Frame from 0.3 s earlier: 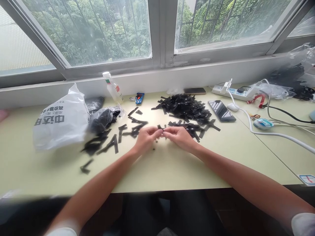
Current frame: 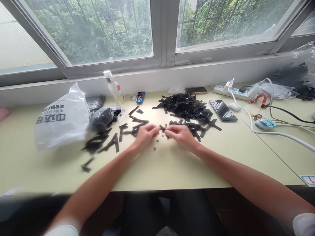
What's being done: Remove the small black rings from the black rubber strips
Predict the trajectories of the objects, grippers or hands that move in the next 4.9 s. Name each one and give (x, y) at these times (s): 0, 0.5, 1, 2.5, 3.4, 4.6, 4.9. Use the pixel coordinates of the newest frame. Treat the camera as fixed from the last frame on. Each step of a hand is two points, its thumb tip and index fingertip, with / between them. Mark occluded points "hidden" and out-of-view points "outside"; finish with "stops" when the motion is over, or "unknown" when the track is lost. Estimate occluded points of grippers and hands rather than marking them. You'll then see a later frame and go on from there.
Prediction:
left hand: (160, 128)/(160, 133) (158, 142)/(164, 140) (159, 141)/(162, 139) (163, 134)/(163, 124) (163, 135)/(166, 135) (163, 138)/(163, 141) (158, 129)/(159, 129)
right hand: (166, 131)/(166, 136) (170, 128)/(174, 132) (171, 128)/(175, 132) (166, 132)/(168, 137) (166, 135)/(166, 138) (166, 138)/(164, 140) (168, 133)/(168, 136)

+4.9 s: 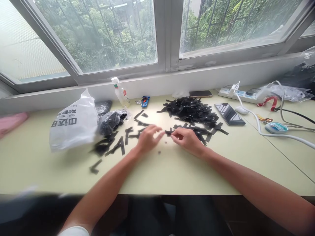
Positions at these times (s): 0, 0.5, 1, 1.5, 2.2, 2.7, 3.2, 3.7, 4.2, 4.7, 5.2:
black rubber strip: (170, 134) (180, 129) hidden hidden hidden hidden hidden hidden hidden hidden hidden
black rubber strip: hidden (147, 126) (166, 135) (167, 134) (169, 136) (170, 139) (170, 139) (164, 136) (168, 131) (172, 130) (173, 129)
left hand: (163, 133)/(163, 132) (148, 125)/(150, 126) (168, 138)/(169, 135) (167, 138)/(168, 139) (166, 140)/(171, 141) (169, 143)/(172, 144) (169, 142)/(171, 143) (160, 135)/(159, 138) (167, 132)/(168, 132) (171, 138)/(172, 135) (167, 142)/(169, 143)
right hand: (173, 137)/(173, 140) (177, 129)/(175, 123) (169, 139)/(166, 138) (170, 140)/(171, 141) (174, 140)/(171, 145) (174, 142)/(175, 147) (172, 141)/(172, 147) (168, 141)/(164, 136) (173, 130)/(170, 133) (175, 128)/(173, 131) (174, 128)/(173, 129)

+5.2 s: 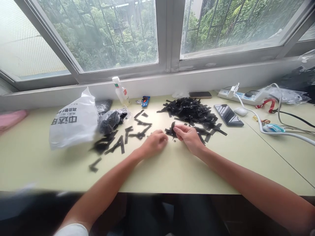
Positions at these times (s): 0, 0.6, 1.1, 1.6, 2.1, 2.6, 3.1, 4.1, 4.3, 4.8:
black rubber strip: (173, 128) (169, 134) (169, 134) (169, 133) (170, 133) (169, 135) (168, 133) (168, 134) (169, 132) (170, 131)
left hand: (167, 141)/(169, 142) (169, 135)/(168, 133) (169, 135)/(168, 134) (165, 134)/(167, 132) (165, 142)/(167, 143) (167, 136)/(168, 136) (167, 138)/(170, 138) (167, 140)/(168, 141) (156, 127)/(157, 125) (146, 124)/(148, 125)
right hand: (174, 128)/(173, 129) (170, 134)/(169, 134) (171, 134)/(168, 136) (171, 133)/(170, 135) (172, 132)/(172, 135) (170, 137)/(168, 137) (170, 138)/(169, 140) (171, 140)/(170, 141) (172, 137)/(172, 138) (174, 134)/(173, 135)

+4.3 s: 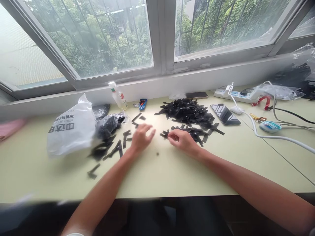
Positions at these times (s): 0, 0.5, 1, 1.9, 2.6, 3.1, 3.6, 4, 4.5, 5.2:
black rubber strip: hidden (146, 127) (163, 137) (166, 136) (164, 139) (166, 143) (166, 143) (165, 138) (164, 135) (167, 133)
left hand: (154, 130)/(154, 128) (144, 127)/(146, 128) (165, 142)/(166, 137) (165, 144)/(165, 141) (163, 142)/(164, 145) (166, 145)/(168, 150) (165, 145)/(167, 146) (160, 138)/(159, 141) (161, 137)/(163, 135) (161, 142)/(162, 143)
right hand: (170, 139)/(170, 140) (172, 136)/(170, 137) (166, 140)/(164, 141) (169, 139)/(169, 141) (165, 143)/(165, 146) (170, 145)/(171, 149) (168, 143)/(168, 145) (167, 140)/(164, 139) (167, 137)/(164, 137) (169, 134)/(167, 132)

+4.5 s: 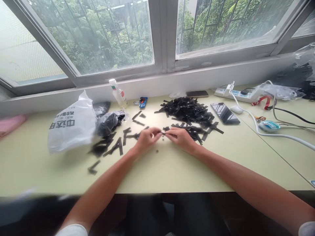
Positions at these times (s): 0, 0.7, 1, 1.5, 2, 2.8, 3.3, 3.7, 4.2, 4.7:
left hand: (161, 134)/(162, 133) (161, 140)/(162, 141) (164, 136)/(164, 134) (165, 136)/(167, 133) (164, 134)/(162, 133) (160, 139)/(161, 140) (159, 138)/(161, 140) (159, 139)/(161, 141) (160, 139)/(163, 140) (158, 152)/(163, 145)
right hand: (166, 135)/(164, 135) (168, 131)/(166, 130) (167, 134)/(165, 134) (167, 134)/(165, 134) (167, 135)/(164, 135) (170, 132)/(170, 135) (169, 133)/(170, 135) (170, 132)/(170, 135) (169, 133)/(169, 135) (171, 129)/(173, 133)

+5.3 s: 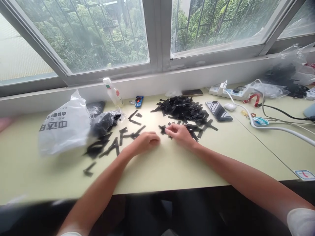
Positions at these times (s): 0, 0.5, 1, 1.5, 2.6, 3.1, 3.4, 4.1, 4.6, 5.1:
black rubber strip: (163, 129) (165, 128) (164, 129) (163, 129) (165, 128) (164, 130) (164, 131) (162, 132) (162, 132) (171, 124)
left hand: (160, 141)/(161, 144) (159, 137)/(162, 135) (161, 135)/(162, 137) (160, 135)/(163, 136) (160, 140)/(164, 139) (162, 136)/(164, 137) (162, 134)/(163, 132) (160, 136)/(160, 139) (160, 137)/(159, 138) (138, 136)/(141, 134)
right hand: (166, 131)/(167, 133) (168, 129)/(169, 132) (167, 130)/(168, 133) (167, 131)/(167, 134) (167, 131)/(168, 133) (166, 132)/(165, 135) (164, 134)/(163, 136) (163, 137)/(162, 138) (164, 136)/(164, 138) (170, 125)/(168, 119)

